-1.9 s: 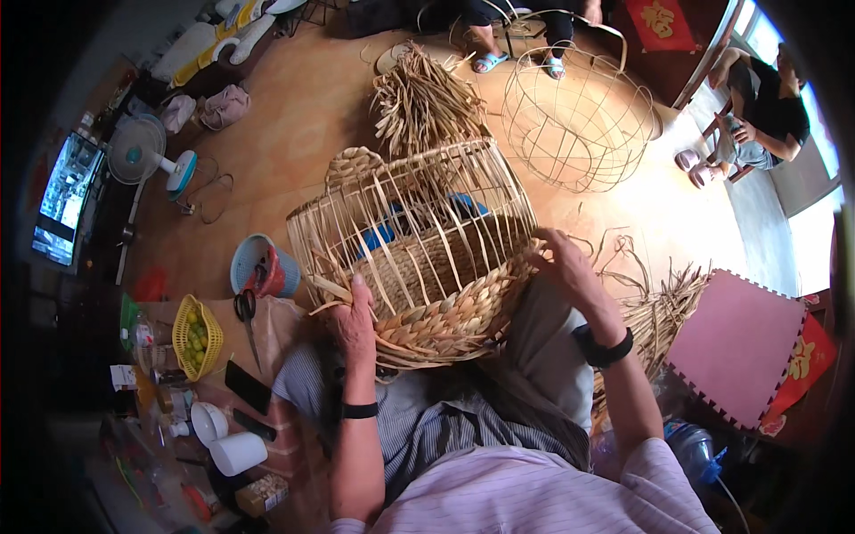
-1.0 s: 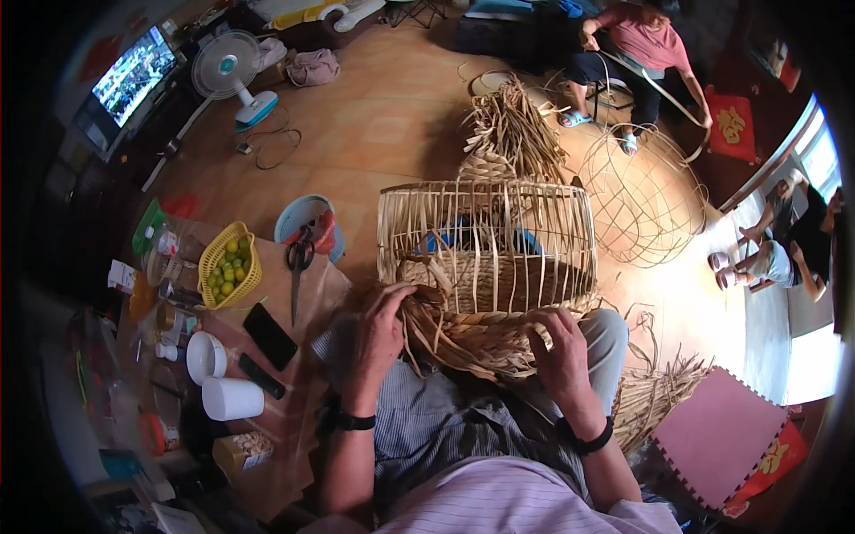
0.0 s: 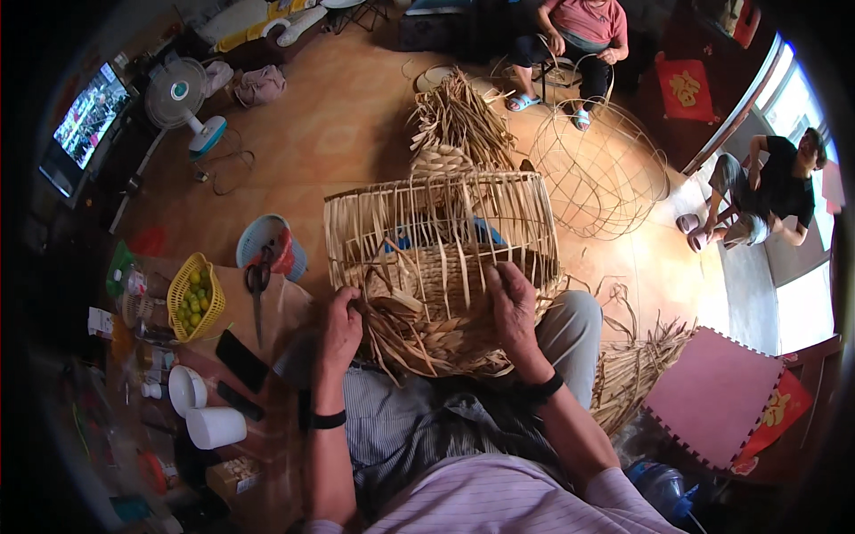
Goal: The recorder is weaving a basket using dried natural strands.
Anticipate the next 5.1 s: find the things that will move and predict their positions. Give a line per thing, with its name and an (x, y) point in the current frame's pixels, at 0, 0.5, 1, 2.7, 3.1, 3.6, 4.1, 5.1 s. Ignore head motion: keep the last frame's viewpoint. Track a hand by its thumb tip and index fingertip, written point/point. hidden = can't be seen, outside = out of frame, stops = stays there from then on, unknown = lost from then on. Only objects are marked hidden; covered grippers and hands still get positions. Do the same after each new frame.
left hand: (350, 311)/(354, 294) (386, 314)/(399, 292) (408, 315)/(408, 304) (405, 316)/(422, 296) (408, 310)/(424, 298) (414, 312)/(428, 302) (416, 311)/(430, 303) (422, 317)/(417, 307)
right hand: (489, 271)/(486, 278) (532, 265)/(530, 264) (463, 289)/(475, 262) (495, 360)/(498, 350) (469, 329)/(467, 315) (437, 362)/(450, 342) (428, 383)/(434, 377) (519, 339)/(501, 340)

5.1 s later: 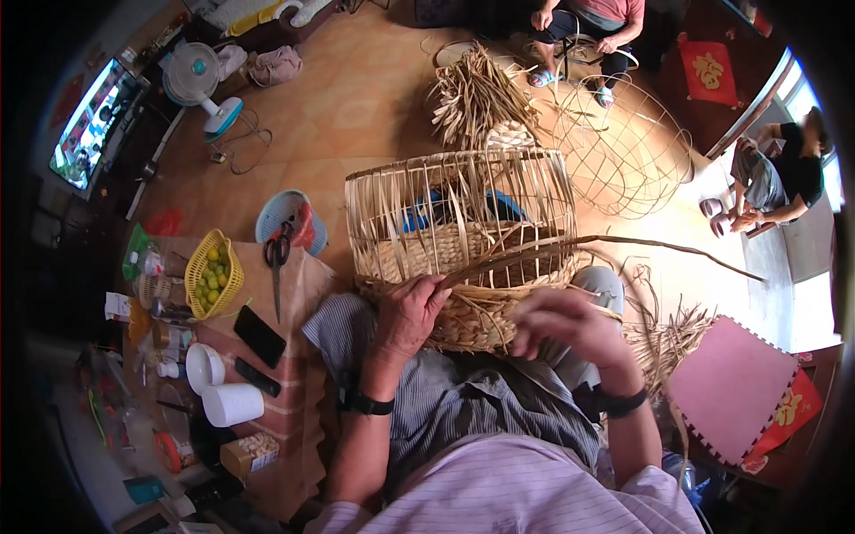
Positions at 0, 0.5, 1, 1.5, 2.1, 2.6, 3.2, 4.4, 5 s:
left hand: (445, 290)/(440, 281) (444, 283)/(442, 274) (467, 287)/(452, 291) (470, 304)/(456, 293) (470, 291)/(454, 292) (432, 276)/(439, 270) (356, 302)/(342, 280) (305, 282)/(308, 276) (297, 284)/(295, 271)
right hand: (545, 314)/(526, 315) (479, 229)/(474, 239) (463, 266)/(464, 262) (463, 282)/(461, 259) (491, 268)/(499, 252) (492, 320)/(493, 311) (550, 293)/(534, 315) (642, 381)/(636, 382) (618, 382)/(623, 372)

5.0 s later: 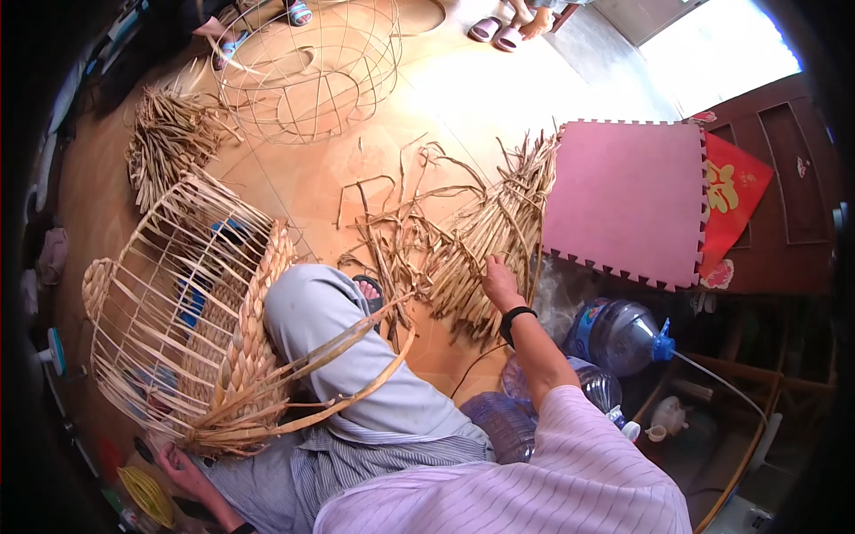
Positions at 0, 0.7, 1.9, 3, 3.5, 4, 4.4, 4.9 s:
long dried straw strand: hidden (443, 245) (229, 356) (235, 354) (279, 396) (287, 399) (286, 402) (284, 380)
left hand: (173, 452)/(164, 444) (176, 456)/(165, 447) (289, 467)/(292, 456) (243, 470)/(260, 450) (294, 474)/(303, 466) (262, 464)/(249, 445) (252, 457)/(250, 446) (240, 422)/(236, 414)
right hand: (488, 277)/(485, 263) (465, 291)/(466, 284) (297, 487)/(274, 483) (388, 238)/(378, 222) (305, 482)/(279, 475) (285, 453)/(275, 447) (274, 459)/(260, 450) (253, 429)/(242, 421)

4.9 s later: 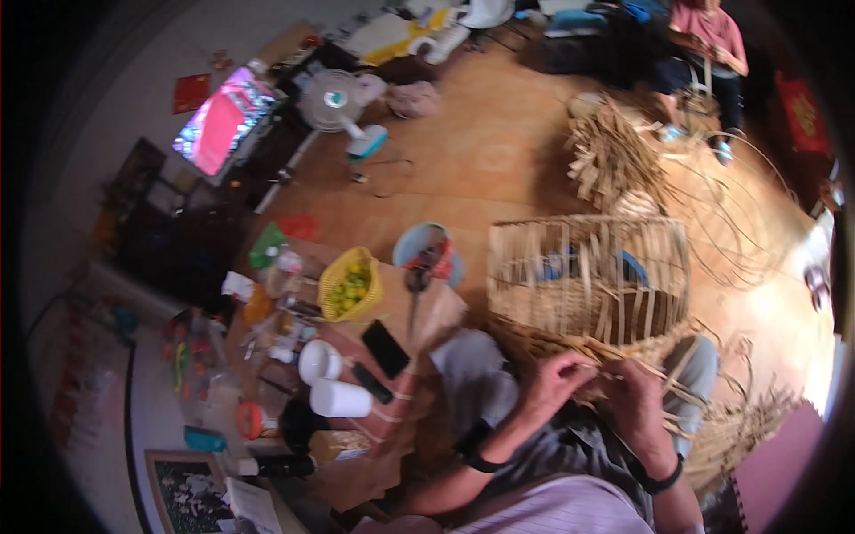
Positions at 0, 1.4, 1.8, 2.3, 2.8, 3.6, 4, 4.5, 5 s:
left hand: (591, 371)/(590, 364) (576, 329)/(584, 306) (571, 335)/(583, 319) (571, 341)/(578, 331) (580, 338)/(578, 330) (588, 343)/(598, 328) (571, 334)/(585, 329) (571, 339)/(582, 331) (575, 340)/(584, 332)
right hand: (601, 384)/(606, 373) (596, 328)/(601, 325) (597, 331)/(602, 329) (599, 354)/(603, 340) (601, 349)/(603, 337) (629, 367)/(631, 342) (635, 363)/(627, 342) (575, 382)/(595, 359) (565, 394)/(569, 389)

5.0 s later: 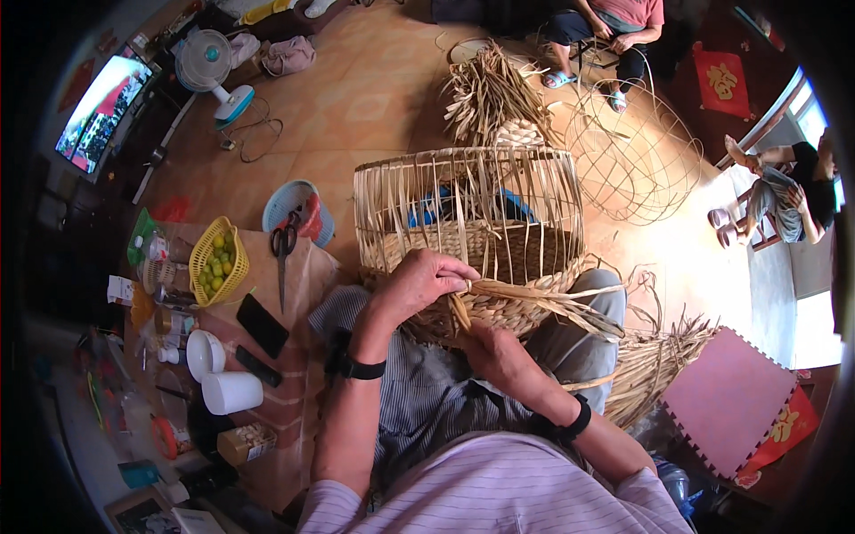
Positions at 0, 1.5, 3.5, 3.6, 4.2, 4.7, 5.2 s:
left hand: (464, 288)/(472, 277) (466, 283)/(459, 278) (489, 300)/(479, 275) (492, 302)/(483, 276) (479, 288)/(476, 276) (477, 278)/(474, 274) (481, 275)/(475, 278)
right hand: (463, 347)/(467, 341) (574, 293)/(557, 283) (489, 259)/(487, 249) (490, 261)/(488, 250) (484, 256)/(490, 250) (499, 269)/(505, 239) (503, 277)/(516, 269)

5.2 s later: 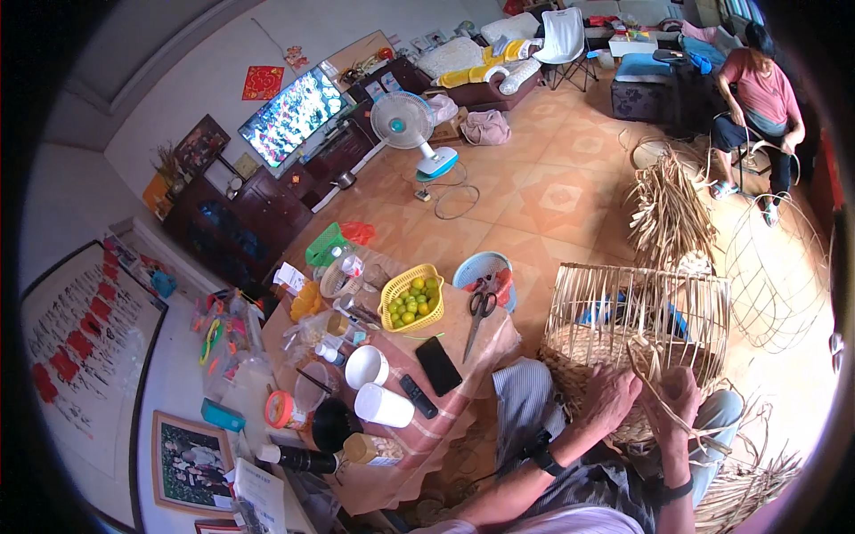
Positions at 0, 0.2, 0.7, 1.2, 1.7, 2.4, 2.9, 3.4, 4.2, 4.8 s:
left hand: (639, 376)/(633, 378) (638, 378)/(632, 379) (635, 376)/(632, 374) (644, 384)/(637, 386) (616, 388)/(624, 368) (637, 387)/(638, 375) (635, 376)/(632, 375) (630, 369)/(626, 365) (616, 384)/(642, 367) (628, 385)/(639, 375)
right hand: (654, 383)/(666, 378) (669, 364)/(680, 357) (644, 391)/(654, 381) (684, 391)/(678, 410) (710, 412)/(698, 413) (749, 421)/(735, 413) (724, 417)/(711, 431) (703, 396)/(715, 385) (641, 408)/(649, 398) (643, 425)/(660, 405)

